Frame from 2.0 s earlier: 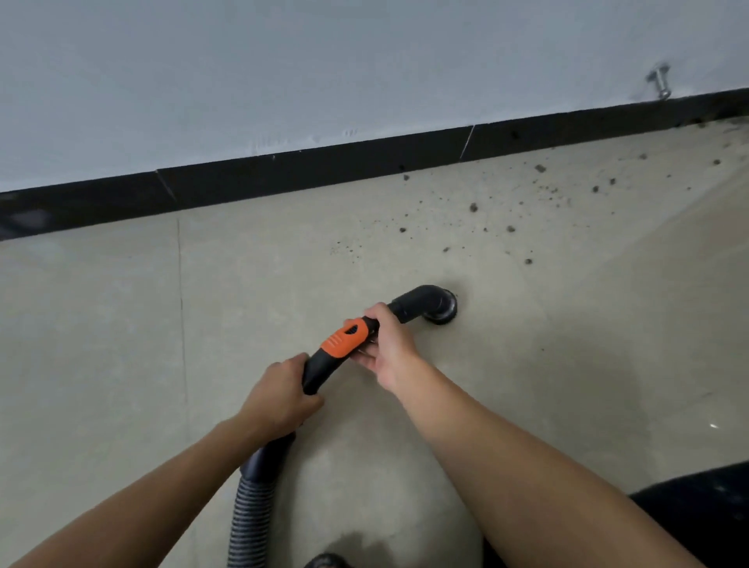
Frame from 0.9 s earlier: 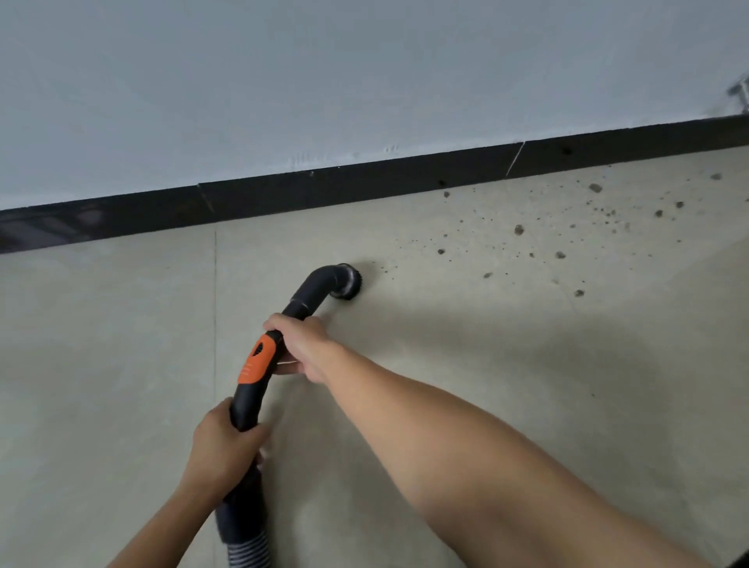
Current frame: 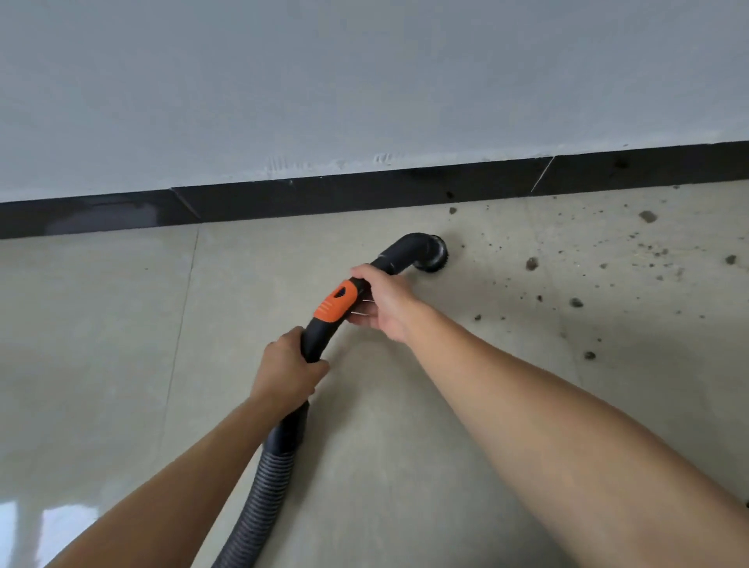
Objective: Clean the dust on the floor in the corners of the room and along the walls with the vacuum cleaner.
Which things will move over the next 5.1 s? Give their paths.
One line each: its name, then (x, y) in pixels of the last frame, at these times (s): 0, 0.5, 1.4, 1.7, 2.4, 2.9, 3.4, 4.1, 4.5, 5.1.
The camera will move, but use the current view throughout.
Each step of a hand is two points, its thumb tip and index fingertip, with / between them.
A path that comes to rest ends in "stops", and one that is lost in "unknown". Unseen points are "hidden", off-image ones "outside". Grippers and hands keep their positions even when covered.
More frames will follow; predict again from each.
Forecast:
black vacuum hose with orange slider and brush nozzle: (335, 305) (231, 376) (405, 241) (438, 232) (419, 282) (359, 303) (472, 311) (407, 312) (358, 342) (340, 320)
left hand: (316, 367)/(311, 355) (225, 456)/(220, 442) (388, 295)/(383, 286) (416, 283)/(410, 272) (398, 340)/(395, 331) (340, 368)/(339, 356) (434, 356)/(435, 348) (370, 364)/(371, 352) (329, 405)/(330, 391) (320, 388)/(319, 376)
right hand: (346, 274)/(351, 281) (241, 337)/(248, 345) (420, 216)/(423, 228) (453, 206)/(448, 222) (434, 255)/(435, 267) (376, 273)/(382, 285) (496, 287)/(490, 304) (434, 288)/(434, 301) (380, 313)/(385, 325) (362, 286)/(367, 297)

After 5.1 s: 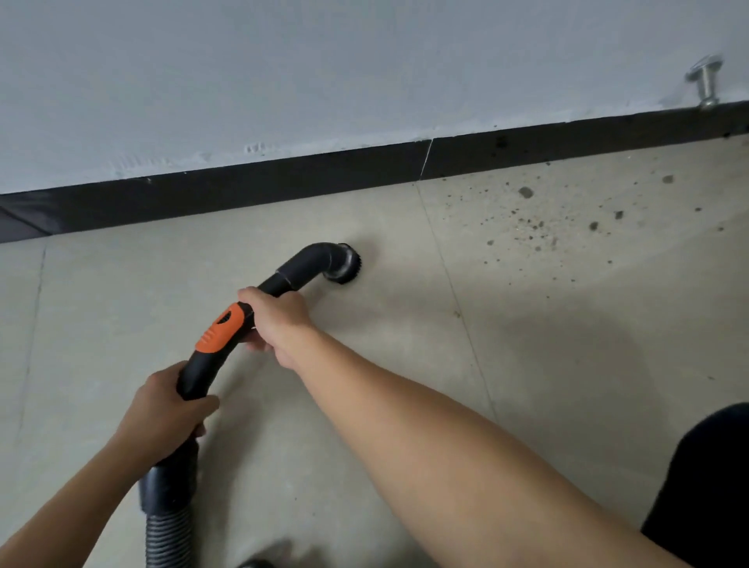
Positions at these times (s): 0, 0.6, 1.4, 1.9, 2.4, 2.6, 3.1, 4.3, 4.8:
black vacuum hose with orange slider and brush nozzle: (220, 331) (396, 279) (336, 233) (367, 228) (433, 194) (392, 203) (415, 221) (460, 250) (467, 235)
left hand: (204, 409)/(202, 396) (353, 326)/(356, 315) (331, 296)/(327, 285) (360, 289)/(356, 277) (412, 243)/(405, 233) (374, 257)/(370, 247) (387, 273)/(389, 263) (414, 282)/(423, 273) (424, 270)/(430, 260)
right hand: (240, 291)/(249, 302) (427, 260)/(426, 270) (347, 201)/(353, 213) (383, 198)/(388, 209) (446, 170)/(448, 180) (409, 180)/(412, 188) (437, 198)/(442, 207) (496, 236)/(491, 249) (502, 221)/(492, 233)

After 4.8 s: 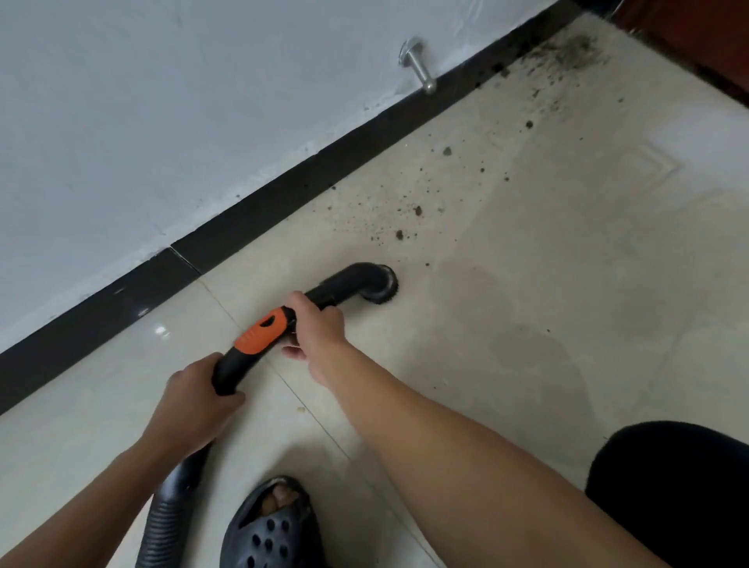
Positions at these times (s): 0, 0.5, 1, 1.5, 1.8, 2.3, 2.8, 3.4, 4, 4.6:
black vacuum hose with orange slider and brush nozzle: (261, 334) (325, 298) (279, 295) (223, 313) (260, 253) (257, 262) (351, 243) (283, 256) (293, 271) (361, 344)
left hand: (231, 399)/(229, 388) (298, 352)/(295, 341) (270, 354)/(260, 344) (228, 372)/(223, 371) (257, 304)/(247, 304) (247, 316)/(242, 312) (331, 291)/(325, 283) (272, 326)/(263, 314) (268, 315)/(257, 302) (284, 387)/(282, 377)
right hand: (287, 303)/(292, 310) (342, 271)/(348, 279) (290, 262)/(295, 272) (232, 277)/(240, 285) (266, 222)/(271, 231) (268, 231)/(275, 241) (365, 219)/(370, 227) (289, 224)/(290, 228) (282, 241)/(288, 246) (378, 301)/(385, 306)

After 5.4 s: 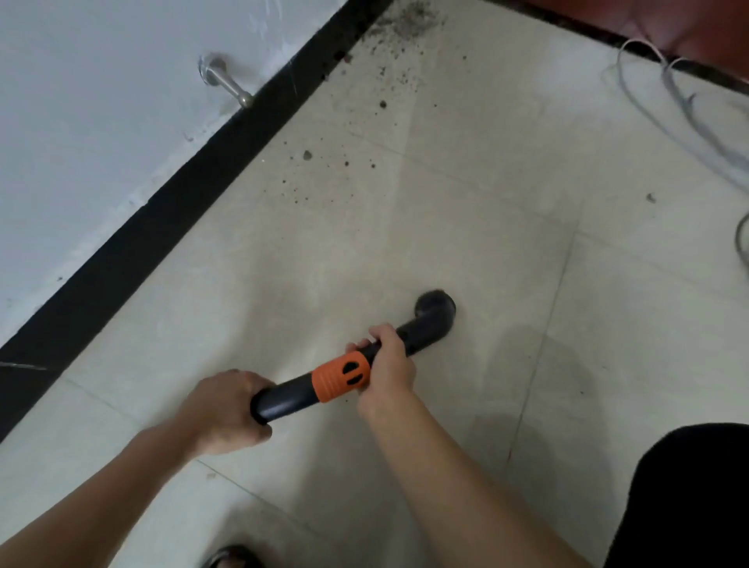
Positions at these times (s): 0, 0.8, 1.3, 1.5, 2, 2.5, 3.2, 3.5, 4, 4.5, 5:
black vacuum hose with orange slider and brush nozzle: (339, 377) (207, 408) (248, 271) (165, 287) (173, 230) (300, 188) (162, 202) (192, 211) (112, 307) (196, 323) (48, 303)
left hand: (260, 427)/(268, 417) (154, 431)/(159, 425) (254, 368)/(242, 356) (213, 392)/(196, 392) (236, 327)/(220, 325) (323, 276)/(310, 265) (235, 311)/(216, 311) (255, 315)/(236, 310) (181, 431)/(175, 421) (260, 412)/(261, 393) (137, 406)/(121, 398)
right hand: (357, 334)/(364, 338) (261, 338)/(269, 341) (288, 237)/(296, 249) (202, 245)/(222, 259) (207, 225)/(222, 235) (336, 189)/(342, 201) (213, 214)/(224, 225) (250, 212)/(260, 226) (203, 302)/(226, 308) (300, 305)/(307, 313) (161, 312)/(181, 330)

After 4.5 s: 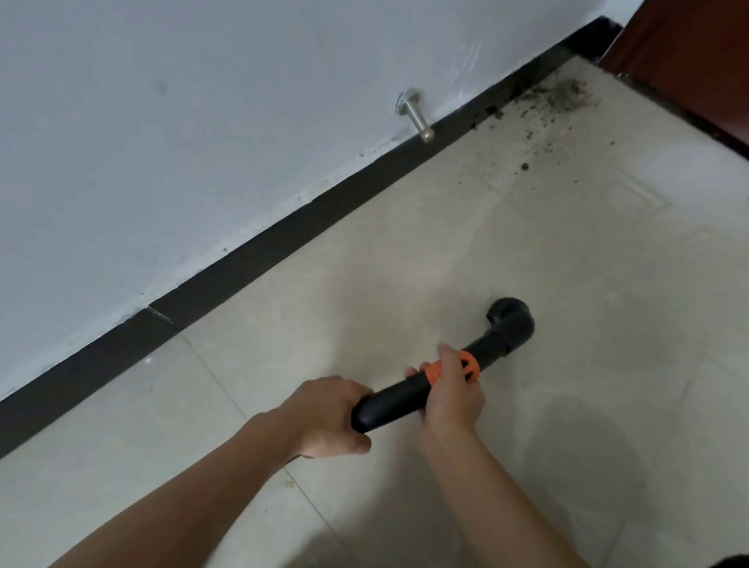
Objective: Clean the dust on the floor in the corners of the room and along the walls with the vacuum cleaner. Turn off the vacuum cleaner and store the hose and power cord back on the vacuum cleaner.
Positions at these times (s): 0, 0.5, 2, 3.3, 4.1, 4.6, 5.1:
black vacuum hose with orange slider and brush nozzle: (442, 372) (319, 308) (388, 275) stops
left hand: (364, 442)/(368, 421) (253, 393)/(241, 379) unknown
right hand: (432, 346)/(432, 355) (311, 313)/(317, 334) unknown

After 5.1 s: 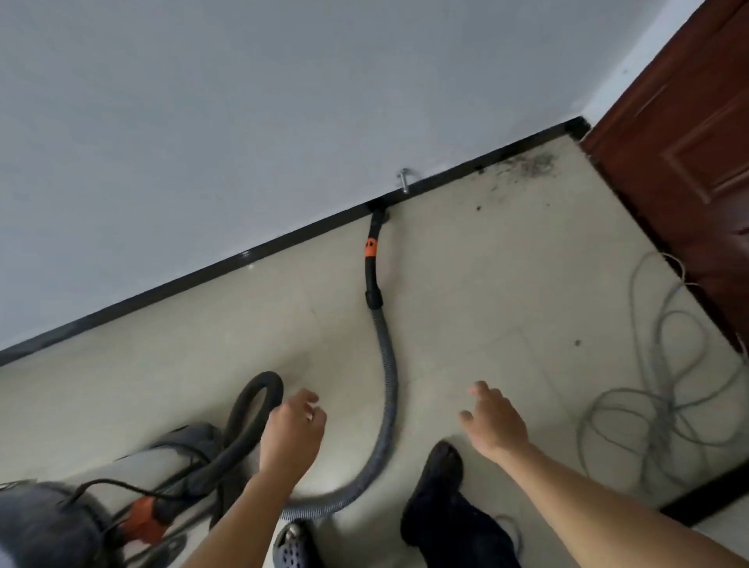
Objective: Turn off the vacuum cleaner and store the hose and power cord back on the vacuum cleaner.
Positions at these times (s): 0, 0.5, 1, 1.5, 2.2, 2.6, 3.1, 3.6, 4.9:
black vacuum hose with orange slider and brush nozzle: (371, 249) (371, 249) (371, 249) (371, 249) (597, 173) (580, 174) (482, 237) (452, 252) (424, 247)
left hand: (316, 408)/(317, 398) (374, 298)/(372, 295) (478, 250)/(476, 255) (563, 247)/(560, 248) (581, 231)/(567, 223) (527, 210)/(526, 196) (443, 273)/(439, 262) (437, 284)/(436, 275) (430, 289)/(423, 282)
right hand: (465, 407)/(473, 393) (500, 292)/(503, 290) (581, 252)/(581, 254) (618, 220)/(621, 220) (586, 190)/(586, 194) (556, 177)/(555, 181) (496, 220)/(495, 224) (460, 232)/(457, 241) (419, 233)/(419, 234)

